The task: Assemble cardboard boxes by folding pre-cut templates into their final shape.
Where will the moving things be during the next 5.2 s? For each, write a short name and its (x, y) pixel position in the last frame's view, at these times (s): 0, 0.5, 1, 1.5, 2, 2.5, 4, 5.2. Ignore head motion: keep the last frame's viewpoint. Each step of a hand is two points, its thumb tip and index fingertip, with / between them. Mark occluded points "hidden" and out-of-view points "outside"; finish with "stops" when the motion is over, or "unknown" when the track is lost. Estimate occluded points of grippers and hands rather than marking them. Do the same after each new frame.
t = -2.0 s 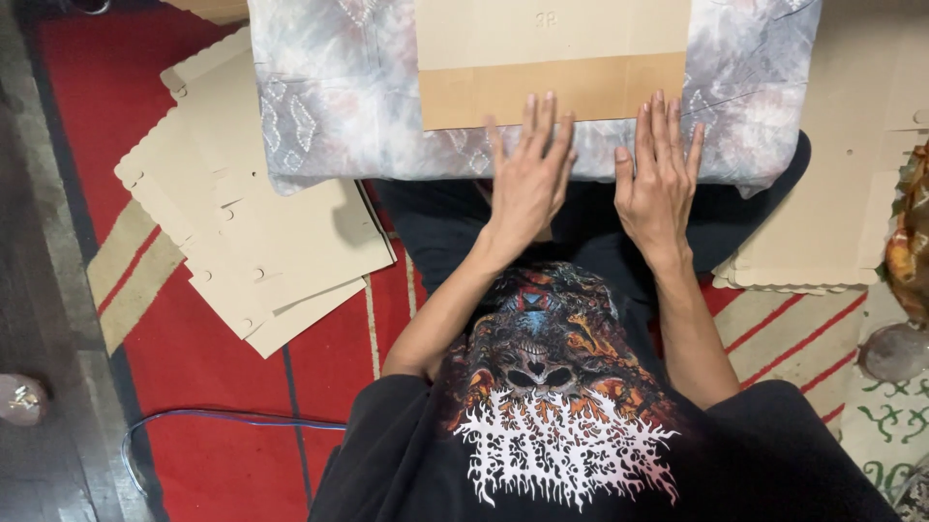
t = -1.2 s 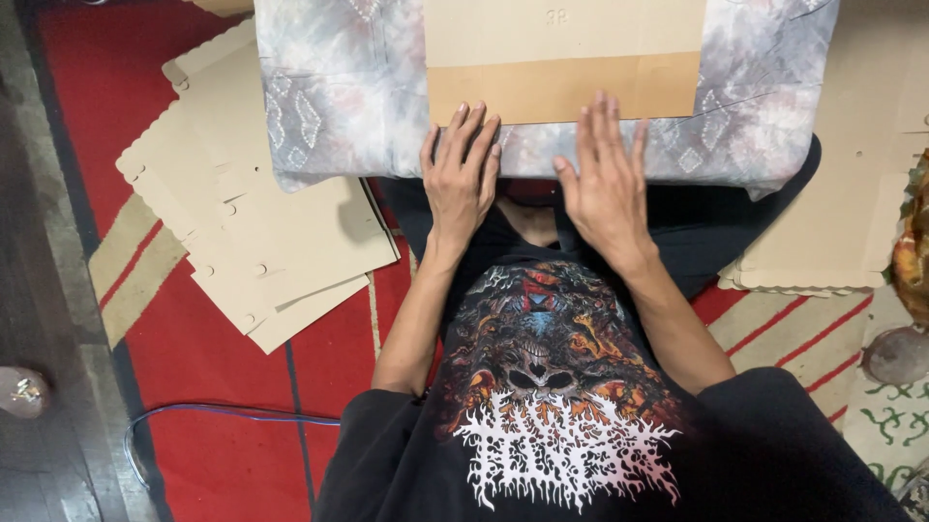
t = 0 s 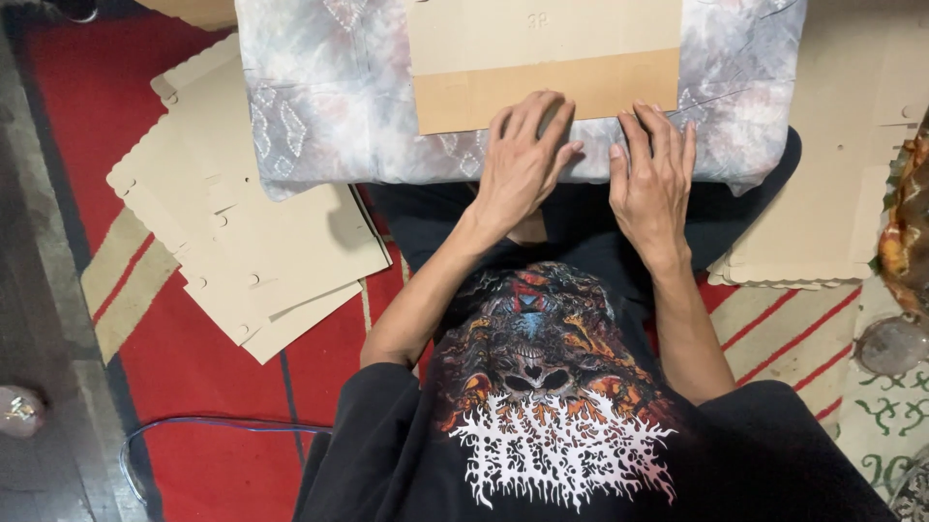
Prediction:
left hand: (579, 144)/(567, 107) (473, 135)/(464, 104) (509, 137)/(486, 91) (549, 138)/(532, 79) (469, 126)/(450, 79) (473, 119)/(459, 72) (471, 106)/(455, 60) (462, 97)/(439, 51)
right hand: (616, 147)/(619, 119) (492, 137)/(490, 110) (584, 137)/(628, 72) (590, 133)/(626, 73) (470, 145)/(470, 92) (595, 113)/(613, 61) (615, 79)/(642, 28) (491, 99)/(498, 45)

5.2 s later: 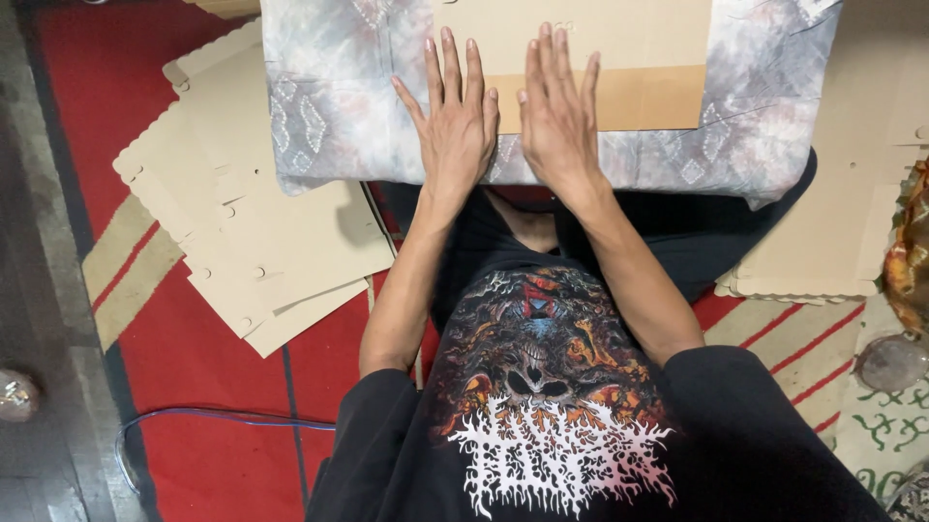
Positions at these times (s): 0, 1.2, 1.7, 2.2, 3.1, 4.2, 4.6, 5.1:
left hand: (492, 90)/(473, 41) (529, 97)/(505, 42) (496, 100)/(461, 50) (497, 100)/(462, 49) (487, 116)/(477, 71) (645, 121)/(631, 62) (529, 101)/(516, 52) (518, 108)/(503, 58)
right hand: (522, 93)/(534, 37) (657, 82)/(685, 33) (513, 115)/(533, 57) (656, 111)/(685, 59) (648, 115)/(676, 63) (651, 110)/(681, 58) (649, 109)/(681, 59) (526, 124)/(531, 68)

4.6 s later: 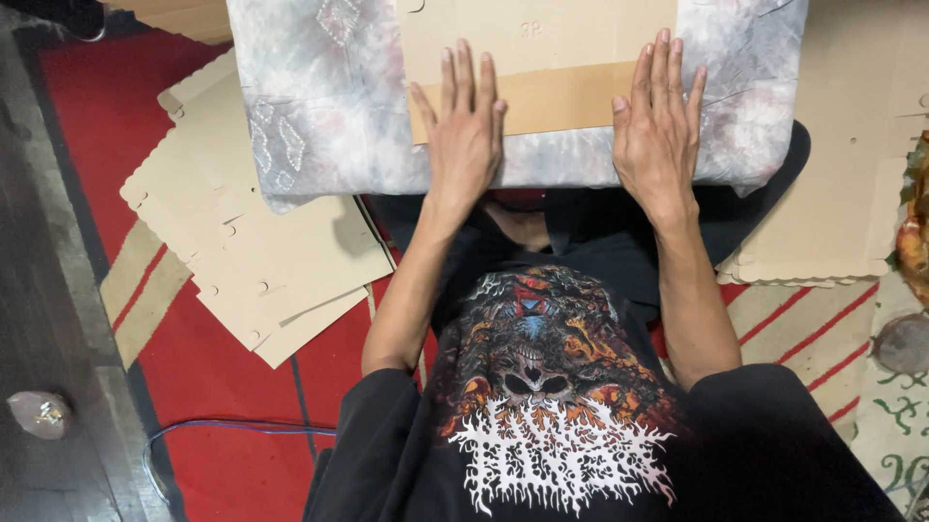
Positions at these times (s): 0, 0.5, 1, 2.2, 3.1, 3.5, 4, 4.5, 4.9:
tan cardboard box template with folded flap: (539, 64) (543, 57) (545, 58) (544, 64) (541, 66) (545, 63) (542, 58) (544, 43) (547, 36)
left hand: (501, 98)/(484, 50) (490, 106)/(471, 57) (493, 106)/(476, 56) (481, 116)/(466, 70) (601, 121)/(607, 69) (481, 115)/(465, 68) (476, 114)/(462, 66) (517, 104)/(500, 53) (567, 129)/(591, 70)
right hand: (620, 98)/(648, 44) (499, 122)/(497, 65) (623, 94)/(649, 37) (494, 124)/(496, 69) (614, 106)/(628, 53) (614, 106)/(634, 45) (519, 128)/(517, 71) (609, 100)/(626, 45) (616, 107)/(631, 50)

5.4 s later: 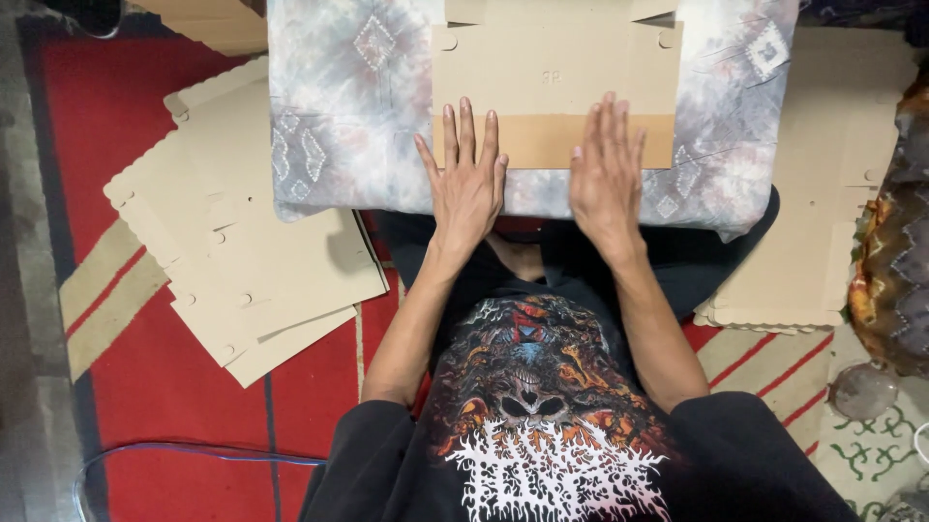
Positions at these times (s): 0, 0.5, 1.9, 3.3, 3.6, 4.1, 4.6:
tan cardboard box template with folded flap: (555, 83) (557, 89) (558, 104) (552, 108) (559, 108) (555, 100) (553, 107)
left hand: (503, 156)/(493, 111) (500, 156)/(494, 112) (492, 149)/(485, 106) (485, 154)/(473, 110) (489, 152)/(480, 110) (587, 166)/(598, 117) (481, 153)/(470, 111)
right hand: (577, 151)/(596, 103) (564, 151)/(571, 103) (498, 156)/(497, 111) (503, 172)/(511, 125) (558, 160)/(566, 116) (619, 150)/(635, 105) (617, 155)/(634, 110)

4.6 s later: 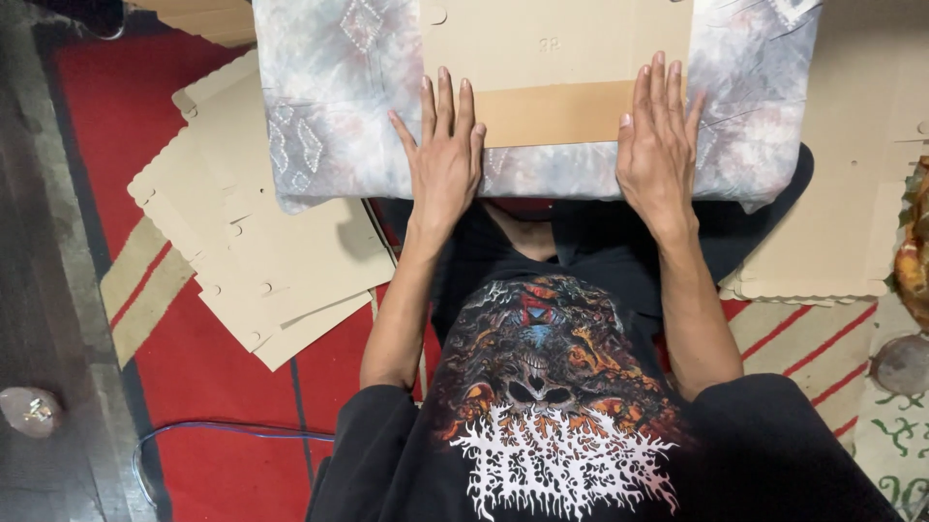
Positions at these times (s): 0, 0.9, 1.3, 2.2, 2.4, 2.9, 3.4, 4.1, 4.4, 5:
tan cardboard box template with folded flap: (555, 70) (560, 73) (559, 76) (562, 50) (567, 33) (566, 51) (563, 60) (558, 65) (565, 69) (562, 75)
left hand: (480, 125)/(466, 80) (510, 123)/(498, 76) (586, 137)/(595, 87) (484, 133)/(476, 85) (488, 122)/(479, 75) (569, 136)/(586, 86) (491, 139)/(478, 90) (486, 137)/(474, 89) (578, 146)/(593, 84) (498, 124)/(483, 77)
right hand: (628, 118)/(646, 65) (637, 121)/(654, 69) (635, 125)/(654, 75) (606, 127)/(620, 72) (637, 116)/(656, 67) (639, 124)/(661, 71) (569, 132)/(584, 83) (642, 129)/(654, 76) stops

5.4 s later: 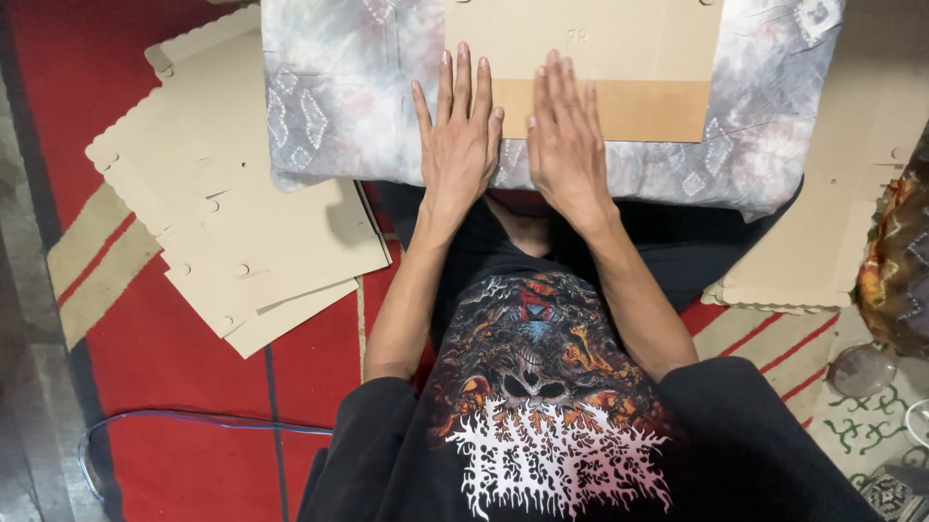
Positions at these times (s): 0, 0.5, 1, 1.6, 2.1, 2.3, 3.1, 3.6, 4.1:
left hand: (499, 108)/(485, 59) (496, 107)/(489, 59) (640, 132)/(650, 77) (502, 117)/(490, 69) (503, 115)/(491, 66) (527, 121)/(517, 71) (502, 113)/(494, 65) (505, 111)/(498, 62) (621, 126)/(629, 72)
right hand: (533, 120)/(544, 67) (657, 121)/(675, 69) (655, 124)/(680, 74) (590, 124)/(609, 71) (605, 129)/(617, 77) (657, 126)/(685, 72) (640, 128)/(671, 76) (577, 136)/(587, 83) (657, 129)/(683, 79)

